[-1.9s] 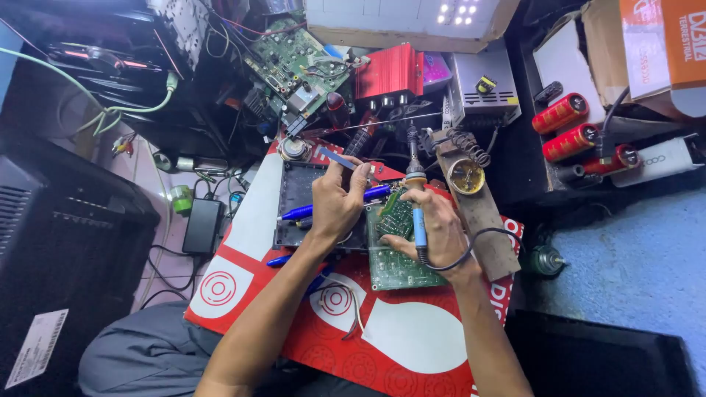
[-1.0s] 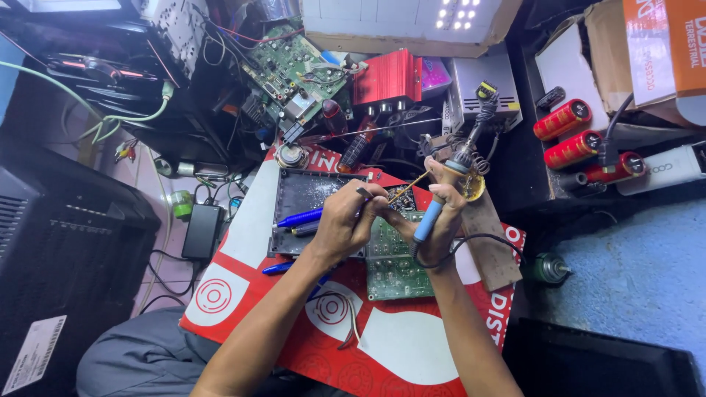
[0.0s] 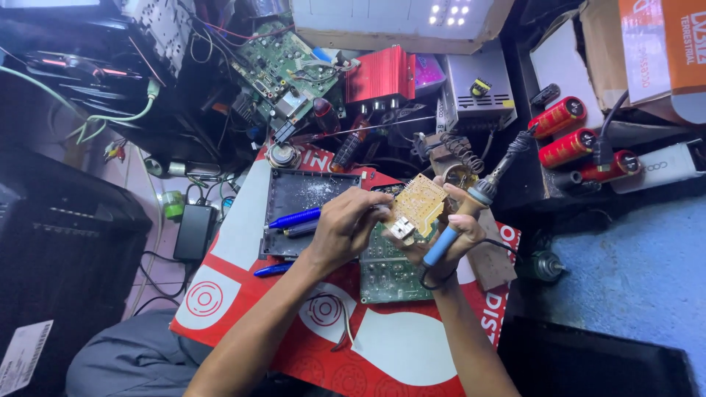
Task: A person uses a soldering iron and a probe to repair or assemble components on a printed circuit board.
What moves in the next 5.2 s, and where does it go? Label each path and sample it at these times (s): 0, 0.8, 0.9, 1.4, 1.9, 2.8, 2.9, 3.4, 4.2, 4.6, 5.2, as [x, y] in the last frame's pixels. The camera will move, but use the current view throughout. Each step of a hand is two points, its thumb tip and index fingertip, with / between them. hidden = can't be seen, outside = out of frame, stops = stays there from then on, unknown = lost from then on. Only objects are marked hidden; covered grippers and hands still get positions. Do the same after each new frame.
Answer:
soldering iron with blue handle: [471, 206] [450, 195] [448, 195] [443, 192] [457, 202] [449, 192] [449, 191] [459, 196] stops
small green and yellow circuit board: [417, 206] [403, 196] [401, 196] [401, 199] [410, 203] [412, 206] [411, 206] [415, 205] [406, 193] stops
metal tweezers: [381, 210] [362, 184] [359, 184] [363, 188] [371, 190] [370, 207] [370, 207] [367, 223] [357, 202] stops
left hand: [387, 209]/[393, 200] [381, 193]/[384, 188] [380, 193]/[384, 191] [380, 196]/[386, 194] [383, 198]/[391, 194] [395, 213]/[399, 203] [398, 217]/[400, 204] [402, 228]/[401, 201] [389, 204]/[393, 180] [391, 198]/[393, 186] [392, 208]/[391, 184]
right hand: [379, 228]/[450, 218] [376, 228]/[435, 204] [375, 230]/[432, 204] [382, 235]/[431, 207] [378, 236]/[439, 211] [400, 234]/[440, 204] [398, 235]/[438, 203] [389, 228]/[448, 211] [380, 234]/[441, 215] [400, 219]/[448, 211] [398, 227]/[443, 212]

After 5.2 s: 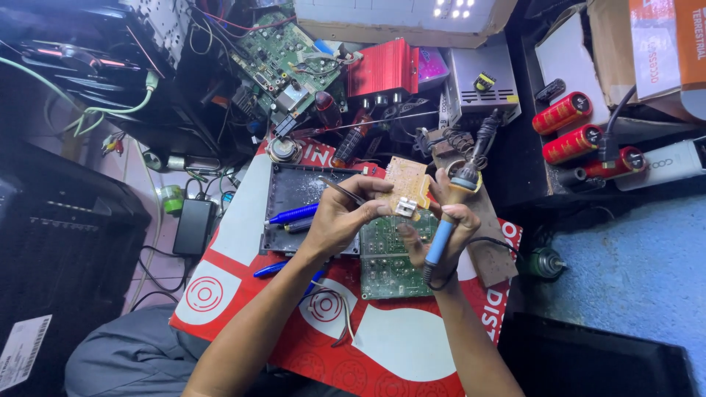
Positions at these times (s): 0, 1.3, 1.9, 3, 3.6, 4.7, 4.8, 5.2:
soldering iron with blue handle: [458, 196] [449, 207] [448, 200] [455, 202] [455, 204] [504, 165] stops
small green and yellow circuit board: [407, 185] [394, 202] [393, 202] [393, 204] [397, 207] [420, 166] [418, 169] [420, 176]
metal tweezers: [353, 196] [367, 229] [327, 208] [371, 237] [372, 238] [382, 196] [379, 195] [362, 172]
left hand: [393, 205]/[392, 180] [392, 203]/[396, 192] [354, 195]/[347, 191] [400, 236]/[389, 232] [396, 241]/[389, 235] [424, 189]/[422, 180] [429, 188]/[419, 176] [418, 178]/[408, 157]
right hand: [399, 224]/[444, 209] [398, 208]/[430, 218] [406, 211]/[436, 216] [409, 210]/[439, 216] [420, 218]/[446, 221] [451, 185]/[500, 195] [450, 184]/[498, 196] [448, 200]/[500, 200]

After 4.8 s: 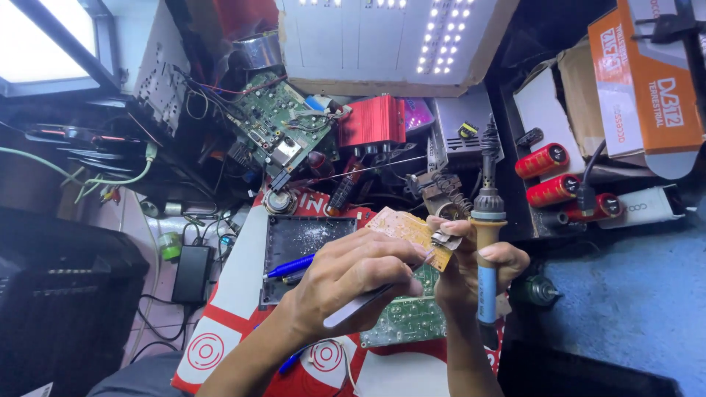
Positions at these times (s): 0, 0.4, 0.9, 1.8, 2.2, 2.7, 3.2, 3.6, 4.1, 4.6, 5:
small green and yellow circuit board: [410, 235] [412, 242] [409, 256] [408, 254] [407, 254] [407, 251] [415, 239] stops
metal tweezers: [374, 293] [357, 274] [363, 212] [370, 212] [372, 211] [365, 214] [371, 272] [372, 278] [370, 287] [371, 297] [377, 313]
left hand: [420, 286]/[410, 276] [409, 278]/[399, 262] [385, 217]/[375, 212] [390, 214]/[387, 212] [390, 213]/[388, 213] [395, 224]/[389, 225] [421, 272]/[415, 267] [419, 277]/[411, 274] [411, 281]/[407, 281] [401, 281]/[408, 286] [410, 292]/[413, 286]
right hand: [440, 251]/[486, 261] [439, 267]/[487, 266] [435, 271]/[484, 268] [429, 263]/[476, 266] [434, 258]/[474, 265] [434, 253]/[477, 261] [435, 250]/[479, 258] [435, 248]/[479, 255] [437, 256]/[479, 260] [442, 266]/[483, 267] [440, 262]/[485, 267]

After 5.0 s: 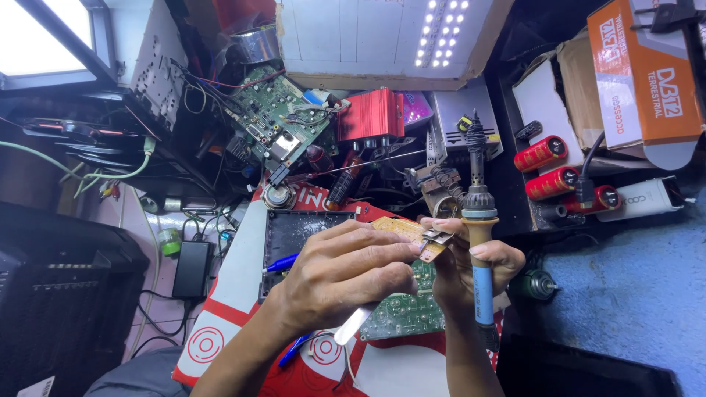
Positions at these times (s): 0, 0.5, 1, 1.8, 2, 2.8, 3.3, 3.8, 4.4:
soldering iron with blue handle: [480, 232] [479, 233] [474, 221] [480, 218] [480, 217] [436, 246] [413, 256] [420, 255] [421, 254]
small green and yellow circuit board: [410, 235] [412, 237] [406, 239] [413, 233] [414, 234] [391, 260] [381, 268] stops
metal tweezers: [372, 302] [369, 302] [349, 205] [356, 213] [360, 217] [350, 211] [346, 224] stops
left hand: [404, 281]/[407, 275] [407, 285]/[408, 274] [390, 211]/[385, 213] [396, 217]/[392, 218] [399, 222]/[395, 221] [379, 217]/[375, 219] [369, 230]/[367, 233] [370, 232]/[366, 234] [364, 231]/[362, 233]
right hand: [436, 254]/[481, 258] [434, 255]/[482, 259] [423, 233]/[459, 230] [429, 231]/[480, 234] [429, 230]/[480, 233] [394, 257]/[418, 253] [384, 268]/[399, 270] [382, 269]/[406, 266] [377, 278]/[408, 269]

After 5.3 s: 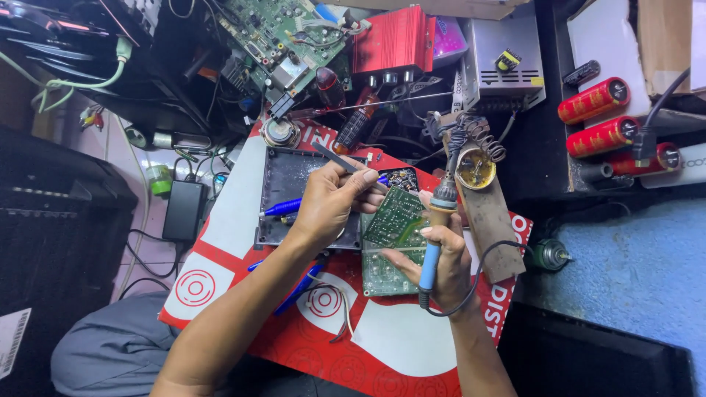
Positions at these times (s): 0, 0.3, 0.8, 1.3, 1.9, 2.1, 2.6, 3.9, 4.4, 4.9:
soldering iron with blue handle: [440, 217] [445, 225] [451, 224] [436, 213] [469, 222] [488, 224] [475, 241] [452, 253] [433, 278] [435, 280]
right hand: [384, 249]/[428, 237] [381, 253]/[431, 243] [384, 254]/[436, 241] [379, 245]/[420, 228] [465, 237]/[469, 228] [503, 235]/[502, 219] [503, 239]/[483, 236] [445, 257]/[456, 249] [424, 286]/[436, 282] [426, 290]/[439, 284]

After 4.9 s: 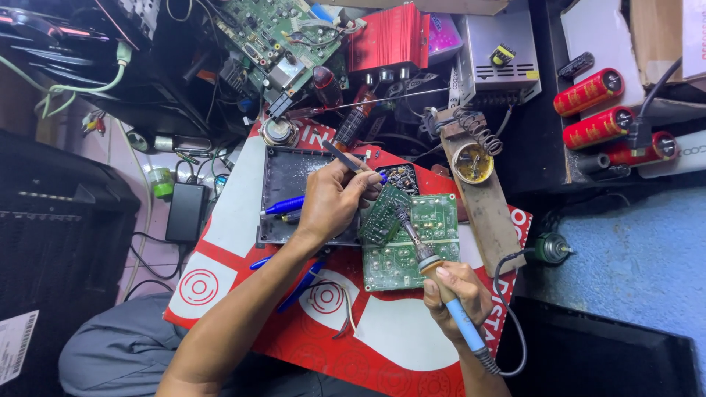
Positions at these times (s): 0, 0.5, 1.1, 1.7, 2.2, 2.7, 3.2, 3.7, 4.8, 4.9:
soldering iron with blue handle: [436, 273] [433, 273] [431, 276] [430, 274] [432, 273] [432, 274] [441, 268] [450, 261] [441, 267] [442, 266]
right hand: [427, 284]/[440, 277] [424, 280]/[436, 279] [422, 283]/[433, 282] [421, 282]/[433, 281] [425, 282]/[436, 279] [424, 285]/[435, 281] [438, 277]/[447, 273] [446, 272]/[452, 267] [438, 274]/[447, 274] [441, 275]/[450, 273]

